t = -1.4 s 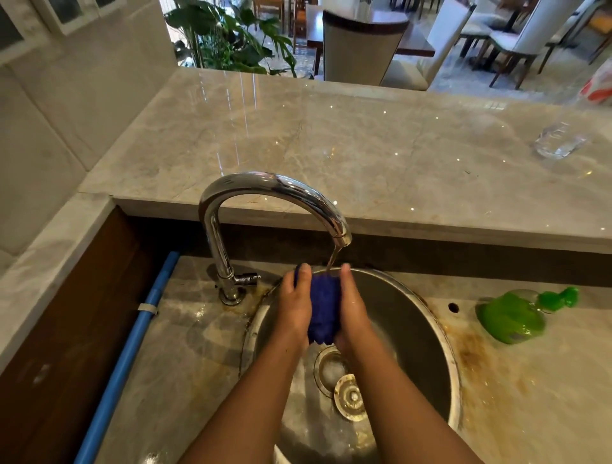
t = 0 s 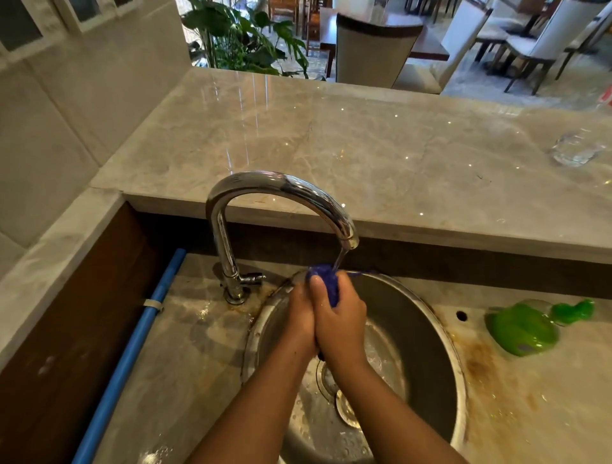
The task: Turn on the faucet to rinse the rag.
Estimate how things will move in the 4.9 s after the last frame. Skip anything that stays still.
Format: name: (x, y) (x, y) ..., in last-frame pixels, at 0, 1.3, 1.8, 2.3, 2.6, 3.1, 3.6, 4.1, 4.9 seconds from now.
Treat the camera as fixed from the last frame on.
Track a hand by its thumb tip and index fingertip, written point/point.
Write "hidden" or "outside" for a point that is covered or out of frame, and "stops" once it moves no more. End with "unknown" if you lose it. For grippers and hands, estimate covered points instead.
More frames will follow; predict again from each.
blue rag: (325, 283) (330, 308) (330, 308) (326, 302) (336, 312) (333, 315) (332, 309) (325, 313) (330, 300)
left hand: (317, 275)/(336, 288) (316, 282)/(325, 289) (314, 272)/(325, 280) (310, 269)/(305, 266) (334, 281)/(332, 275) (330, 282)/(334, 281) (334, 282)/(334, 271) (318, 278)/(325, 284) (315, 285)/(316, 278)
right hand: (316, 276)/(316, 288) (339, 275)/(336, 264) (332, 278)/(329, 283) (343, 272)/(339, 284) (342, 271)/(341, 276) (340, 273)/(337, 278) (342, 265)/(342, 273) (333, 269)/(331, 275) (350, 272)/(350, 263)

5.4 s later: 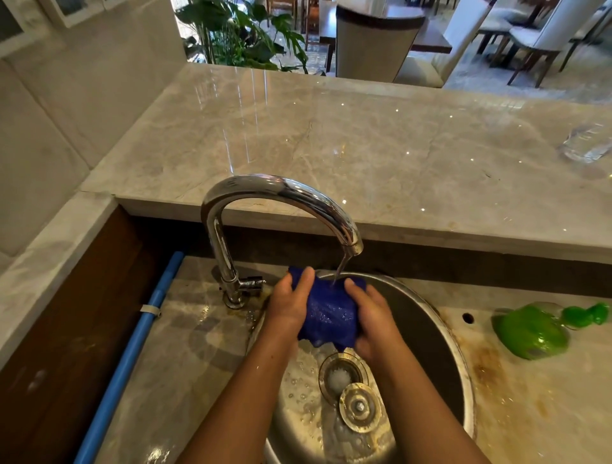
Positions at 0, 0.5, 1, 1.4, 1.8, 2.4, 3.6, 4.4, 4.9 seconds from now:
blue rag: (329, 310) (335, 313) (335, 312) (332, 313) (332, 309) (332, 302) (340, 303) (337, 293) (339, 286)
left hand: (312, 268)/(317, 272) (332, 288)/(333, 284) (338, 287)/(338, 279) (322, 282)/(326, 283) (319, 267)/(324, 273) (322, 262)/(323, 263) (316, 293)/(324, 284) (320, 268)/(331, 272) (315, 284)/(329, 286)
right hand: (342, 283)/(340, 281) (350, 279)/(346, 276) (347, 270)/(339, 275) (352, 277)/(345, 279) (350, 269)/(347, 272) (355, 267)/(350, 275) (343, 286)/(345, 262) (327, 279)/(327, 278) (326, 281)/(323, 298)

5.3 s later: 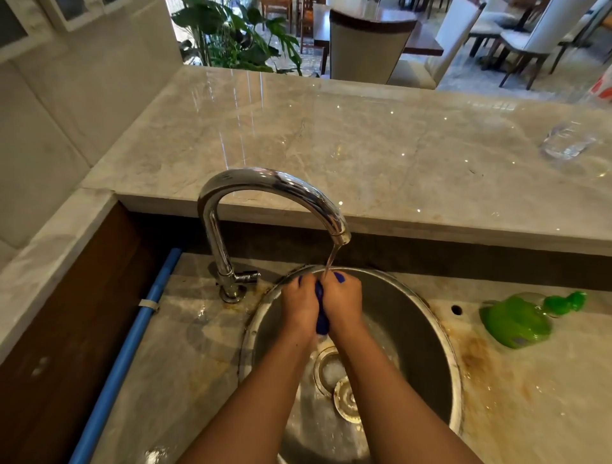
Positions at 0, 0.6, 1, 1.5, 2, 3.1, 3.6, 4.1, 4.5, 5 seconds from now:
blue rag: (321, 300) (332, 293) (326, 299) (314, 301) (313, 301) (320, 277) (325, 258) (314, 264) (322, 263) (321, 265)
left hand: (312, 276)/(324, 278) (326, 285)/(303, 261) (312, 279)/(322, 283) (308, 285)/(314, 271) (311, 280)/(310, 262) (301, 252)/(311, 255) (311, 250)/(321, 253) (300, 250)/(311, 255) (305, 257)/(318, 262) (305, 249)/(314, 255)
right hand: (321, 276)/(315, 287) (339, 282)/(345, 265) (333, 286)/(339, 264) (338, 294)/(312, 297) (329, 291)/(299, 300) (332, 253)/(325, 269) (334, 246)/(328, 257) (322, 252)/(317, 266) (327, 254)/(322, 266) (329, 255)/(322, 270)

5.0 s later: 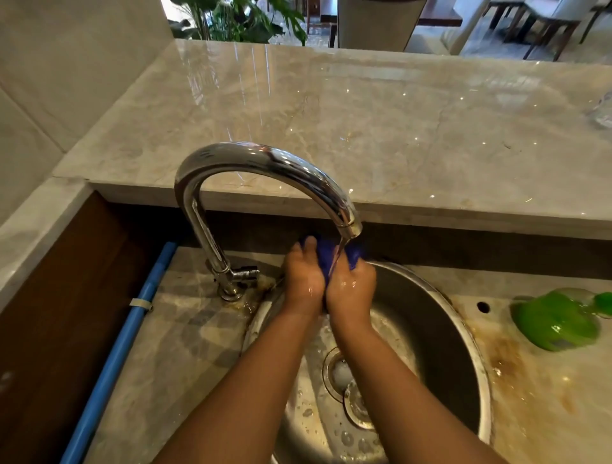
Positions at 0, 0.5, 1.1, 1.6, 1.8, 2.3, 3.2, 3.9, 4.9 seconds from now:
blue rag: (328, 258) (331, 278) (321, 295) (322, 294) (324, 292) (334, 297) (341, 295) (338, 298) (327, 296)
left hand: (309, 240)/(320, 246) (308, 259)/(310, 245) (304, 267)/(302, 254) (309, 259)/(301, 246) (313, 262)/(312, 254) (341, 286)/(336, 257) (320, 273)/(334, 276) (343, 276)/(336, 260) (312, 273)/(314, 251)
right hand: (337, 246)/(328, 263) (354, 257)/(345, 257) (349, 275)/(338, 280) (351, 310)/(343, 312) (340, 325)/(339, 319) (364, 304)/(323, 318) (351, 266)/(345, 254) (348, 259)/(339, 258) (339, 293)/(347, 251)

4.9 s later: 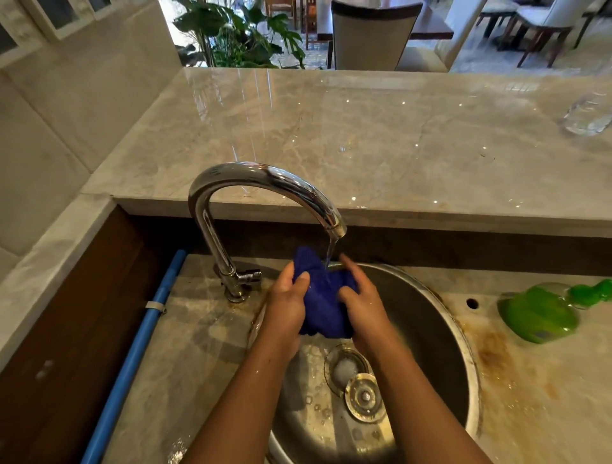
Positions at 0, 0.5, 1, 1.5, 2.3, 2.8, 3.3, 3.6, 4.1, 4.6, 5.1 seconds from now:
blue rag: (323, 295) (330, 304) (327, 300) (327, 291) (324, 289) (321, 294) (328, 296) (334, 294) (317, 299) (343, 301) (334, 308)
left hand: (308, 274)/(310, 254) (332, 273)/(327, 247) (326, 263)/(324, 258) (309, 265)/(318, 261) (315, 274)/(328, 279) (312, 271)/(306, 247) (314, 281)/(286, 257) (316, 276)/(328, 282) (303, 258)/(309, 261) (337, 315)/(350, 299) (320, 285)/(326, 285)
right hand: (334, 292)/(340, 254) (332, 273)/(334, 273) (334, 275)/(312, 281) (336, 267)/(332, 261) (323, 273)/(320, 283) (336, 278)/(321, 283) (343, 272)/(337, 268) (344, 273)/(341, 257) (343, 293)/(358, 265) (344, 280)/(328, 286) (348, 289)/(329, 280)

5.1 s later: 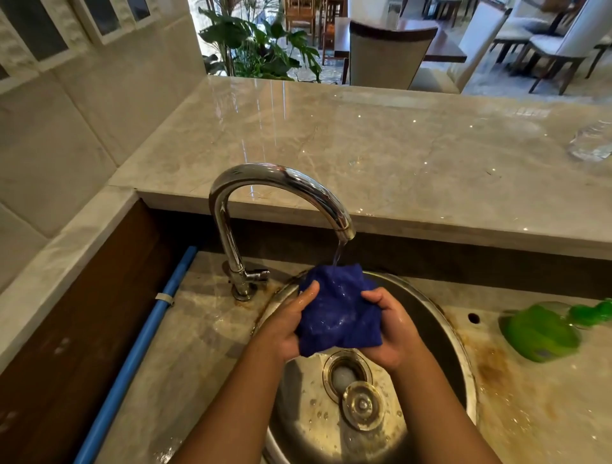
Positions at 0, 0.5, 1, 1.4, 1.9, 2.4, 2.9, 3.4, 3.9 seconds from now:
blue rag: (338, 310) (332, 292) (325, 293) (331, 297) (334, 303) (326, 300) (326, 274) (318, 294) (322, 300)
left hand: (326, 287)/(331, 288) (303, 254)/(308, 263) (299, 261)/(308, 265) (336, 275)/(332, 269) (334, 267)/(338, 276) (328, 268)/(338, 281) (328, 273)/(341, 283) (313, 278)/(326, 286) (304, 263)/(312, 273)
right hand: (353, 292)/(334, 283) (351, 276)/(343, 270) (346, 259)/(339, 262) (349, 262)/(346, 265) (348, 263)/(347, 265) (335, 258)/(336, 261) (330, 262)/(329, 270) (322, 279)/(317, 285) (342, 268)/(335, 276)

